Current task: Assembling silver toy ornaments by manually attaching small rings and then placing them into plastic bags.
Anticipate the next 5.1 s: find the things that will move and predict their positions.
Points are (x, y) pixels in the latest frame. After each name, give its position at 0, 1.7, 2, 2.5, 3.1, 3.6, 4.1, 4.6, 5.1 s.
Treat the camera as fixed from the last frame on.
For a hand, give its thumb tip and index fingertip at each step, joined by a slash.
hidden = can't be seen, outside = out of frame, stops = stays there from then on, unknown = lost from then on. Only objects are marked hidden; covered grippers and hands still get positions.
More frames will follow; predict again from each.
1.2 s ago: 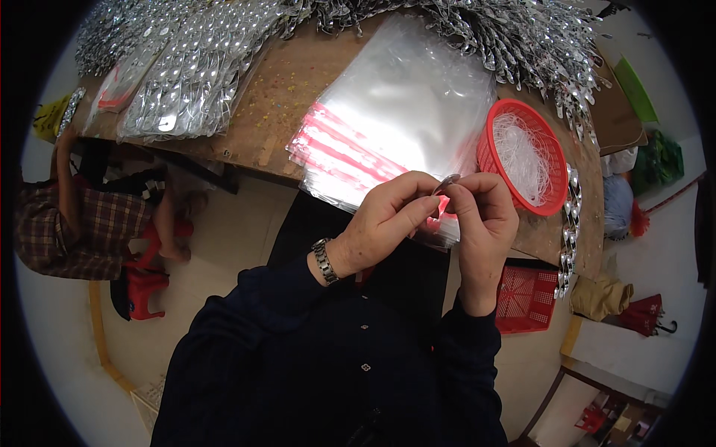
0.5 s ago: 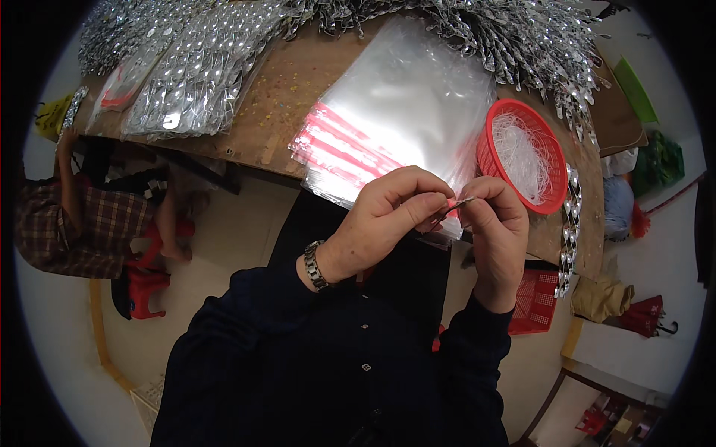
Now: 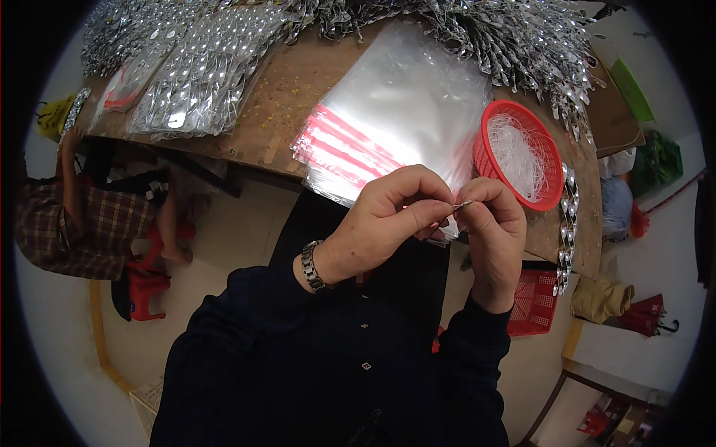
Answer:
twisted silver spiral ornament: (453, 212) (471, 228) (471, 227) (553, 226) (590, 226) (434, 114) (428, 123) stops
thin clear string: hidden (472, 223) (475, 221) (564, 221) (591, 213) (444, 167) (432, 176) (466, 208) (466, 215)
left hand: (441, 208)/(450, 207) (456, 228)/(468, 217) (456, 224)/(470, 217) (533, 204)/(561, 200) (569, 199)/(589, 191) (416, 171)/(429, 165) (391, 130)/(399, 132) (373, 122)/(381, 123) (371, 122)/(379, 122)
right hand: (467, 204)/(465, 203) (479, 222)/(480, 219) (477, 222)/(480, 218) (563, 225)/(567, 213) (586, 212)/(598, 205) (453, 176)/(455, 168) (463, 208)/(464, 185) (481, 219)/(479, 218) (485, 231)/(481, 222)

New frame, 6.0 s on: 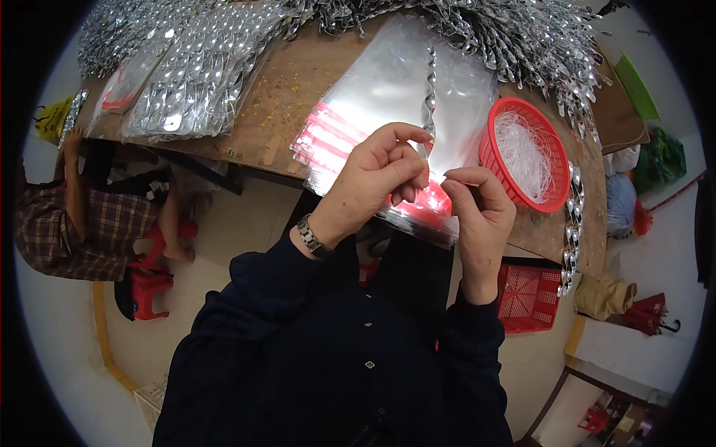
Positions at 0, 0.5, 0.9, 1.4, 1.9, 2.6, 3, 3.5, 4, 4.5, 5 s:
thin clear string: (439, 178) (438, 175) (440, 174) (442, 180) (442, 186) (443, 184) (446, 195) (447, 194) (464, 191) (461, 190) (451, 177)
left hand: (419, 160)/(430, 139) (428, 174)/(439, 161) (429, 179)/(436, 177) (430, 179)/(437, 180) (433, 187)/(437, 187) (430, 189)/(434, 190) (432, 197)/(437, 198) (437, 199)/(444, 197) (453, 196)/(459, 199) (442, 181)/(442, 186) (437, 175)/(437, 181)
right hand: (449, 184)/(448, 176) (446, 180)/(444, 177) (444, 185)/(445, 170) (433, 192)/(438, 167) (433, 197)/(437, 170) (448, 195)/(445, 169) (456, 198)/(458, 176) (458, 192)/(457, 197) (478, 185)/(477, 190) (486, 189)/(480, 196) (460, 191)/(459, 192)

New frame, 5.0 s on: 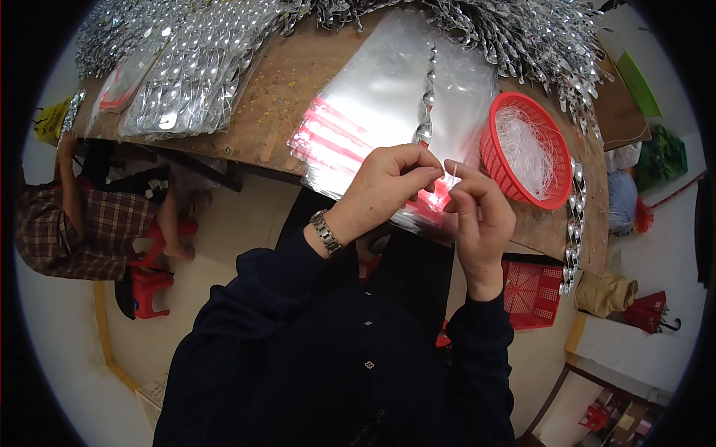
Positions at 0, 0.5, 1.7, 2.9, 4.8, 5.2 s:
right hand: (461, 188)/(460, 189) (442, 197)/(445, 190) unknown

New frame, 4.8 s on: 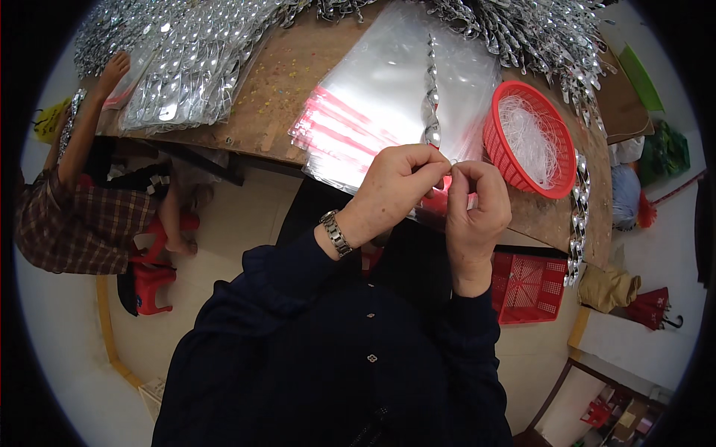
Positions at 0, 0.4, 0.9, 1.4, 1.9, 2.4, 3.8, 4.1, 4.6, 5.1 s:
thin clear string: (452, 164) (451, 167) (450, 169) (450, 169) (464, 177) (477, 174) (477, 168) (471, 178) (465, 183) (450, 170)
left hand: (444, 167)/(443, 175) (441, 166)/(444, 174) (443, 171)/(446, 173) (444, 173)/(446, 177) (444, 173)/(440, 179) (438, 168)/(436, 175) (431, 167)/(432, 173) (443, 178)/(442, 183) (460, 187)/(462, 193) (435, 176)/(436, 181)
right hand: (459, 172)/(462, 171) (462, 173)/(458, 169) (461, 173)/(455, 170) (458, 173)/(456, 171) (511, 172)/(502, 173) (545, 171)/(536, 176) (543, 164)/(537, 170) (519, 164)/(514, 171) (486, 166)/(483, 174) (481, 166)/(474, 155)

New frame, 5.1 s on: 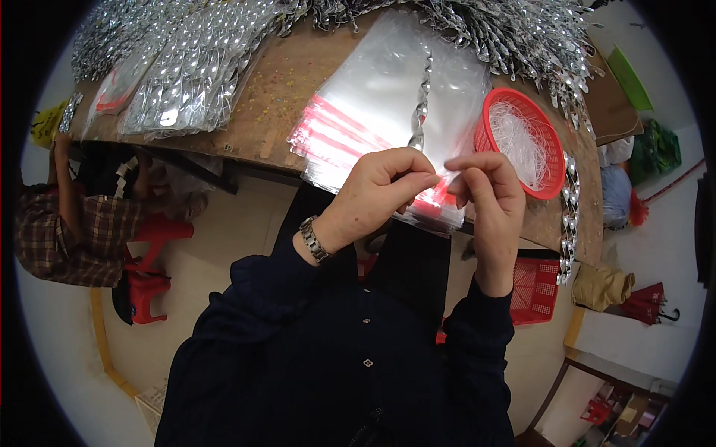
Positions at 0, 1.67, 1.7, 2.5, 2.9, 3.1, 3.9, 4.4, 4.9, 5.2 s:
twisted silver spiral ornament: (422, 106) (576, 222) (572, 219) stops
twisted silver spiral ornament: hidden hidden hidden hidden hidden hidden (382, 12) (402, 77) (408, 166) (401, 157)
left hand: (430, 180)/(431, 185) (420, 196)/(427, 200) (420, 195)/(428, 199) (417, 171)/(421, 172) (360, 52)/(364, 42) (358, 30)/(355, 25) (362, 24)/(356, 27) (321, 135)/(321, 140) (384, 190)/(396, 150) (420, 136)/(437, 133)
right hand: (474, 170)/(467, 159) (579, 192)/(584, 192) (576, 189)/(581, 190) (550, 130)/(553, 130) (461, 152)/(465, 139) (490, 156)/(498, 133) (492, 167)/(498, 145) (446, 162)/(448, 128) (399, 189)/(385, 194) (397, 220)/(395, 212)

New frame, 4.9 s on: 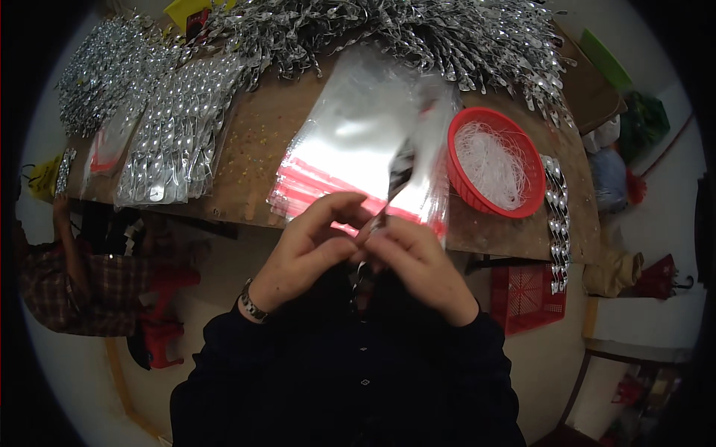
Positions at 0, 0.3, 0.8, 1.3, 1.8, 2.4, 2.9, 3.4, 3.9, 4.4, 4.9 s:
twisted silver spiral ornament: (378, 218) (370, 210) (379, 216) (378, 223) (389, 219) (396, 209) (418, 192) (439, 190) (445, 191) (435, 200) (411, 219)
thin clear string: hidden hidden hidden hidden (498, 157) (495, 159) (504, 150) (497, 157) (489, 163) (474, 190) (460, 217)
left hand: (357, 246)/(366, 204) (381, 192)/(401, 182) (393, 206)/(402, 214) (394, 217)/(401, 223) (408, 213)/(410, 219) (416, 203)/(421, 208) (447, 182)/(453, 177) (471, 176)/(473, 166) (476, 174)/(472, 182) (470, 192)/(464, 200) (438, 222)/(434, 228)
right hand: (373, 241)/(361, 246) (376, 268)/(375, 259) (505, 173)/(503, 162) (495, 164)/(496, 159) (503, 157)/(504, 160) (507, 157)/(503, 160) (512, 157)/(508, 154) (511, 163)/(504, 158) (507, 165)/(503, 163) (490, 196)/(483, 172) (474, 219)/(478, 217)

